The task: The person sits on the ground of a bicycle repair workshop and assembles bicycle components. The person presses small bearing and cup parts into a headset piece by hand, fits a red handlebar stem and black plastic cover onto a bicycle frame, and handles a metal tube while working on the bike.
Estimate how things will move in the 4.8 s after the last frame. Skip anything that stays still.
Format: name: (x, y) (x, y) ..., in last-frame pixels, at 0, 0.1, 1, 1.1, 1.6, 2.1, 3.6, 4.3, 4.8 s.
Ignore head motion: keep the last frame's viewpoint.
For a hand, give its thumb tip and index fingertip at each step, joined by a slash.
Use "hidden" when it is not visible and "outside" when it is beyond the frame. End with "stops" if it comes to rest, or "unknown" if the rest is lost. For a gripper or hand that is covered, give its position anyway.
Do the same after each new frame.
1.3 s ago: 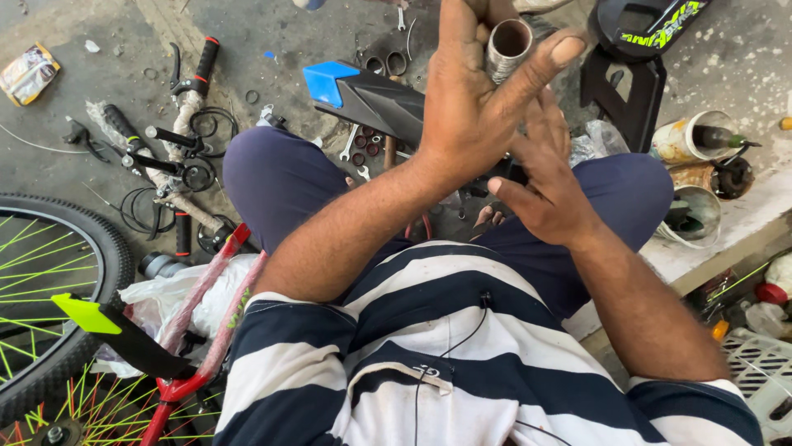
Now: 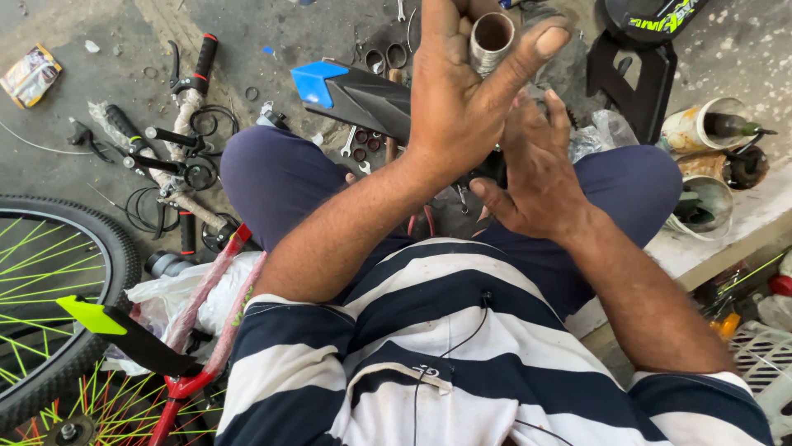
bicycle fork with metal steerer tube and black-blue mudguard: (490, 45) (486, 37) outside outside outside (395, 49) (391, 56) (403, 67) (412, 71)
small grease jar: hidden hidden (498, 112) (496, 109) (484, 83) (453, 19) outside outside outside
green jar lid: hidden hidden (497, 110) (497, 107) (494, 82) (487, 20) (443, 71) outside outside
left hand: (548, 34)/(494, 24) (544, 28)/(494, 16) outside outside outside (444, 80)/outside (437, 74)/(424, 3) (447, 88)/(441, 12) (450, 95)/(449, 16)
right hand: (475, 185)/(510, 105) (476, 180)/(504, 108) (500, 94)/(543, 47) (484, 103)/(506, 61) (474, 111)/(488, 71) (486, 75)/outside (460, 134)/(450, 51) (448, 95)/outside (454, 66)/outside

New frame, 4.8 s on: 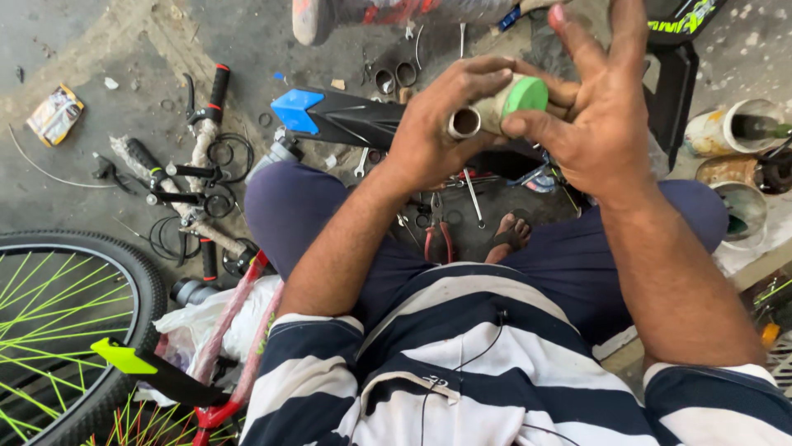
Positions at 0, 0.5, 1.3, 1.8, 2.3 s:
bicycle fork with metal steerer tube and black-blue mudguard: (464, 124) (463, 110) (496, 49) (497, 189) (461, 216)
small grease jar: (502, 105) (601, 43) (533, 122) hidden hidden
green jar lid: (526, 99) (613, 52) (533, 120) hidden hidden
left hand: (500, 143)/(503, 76) (518, 122)/(511, 54) (507, 57)/(509, 57) (485, 219)/(537, 178) (441, 251)/(498, 217)
right hand: (512, 126)/outside (583, 68)/(678, 15) (619, 100)/(656, 61) (555, 240)/(556, 210) (518, 247)/(514, 223)

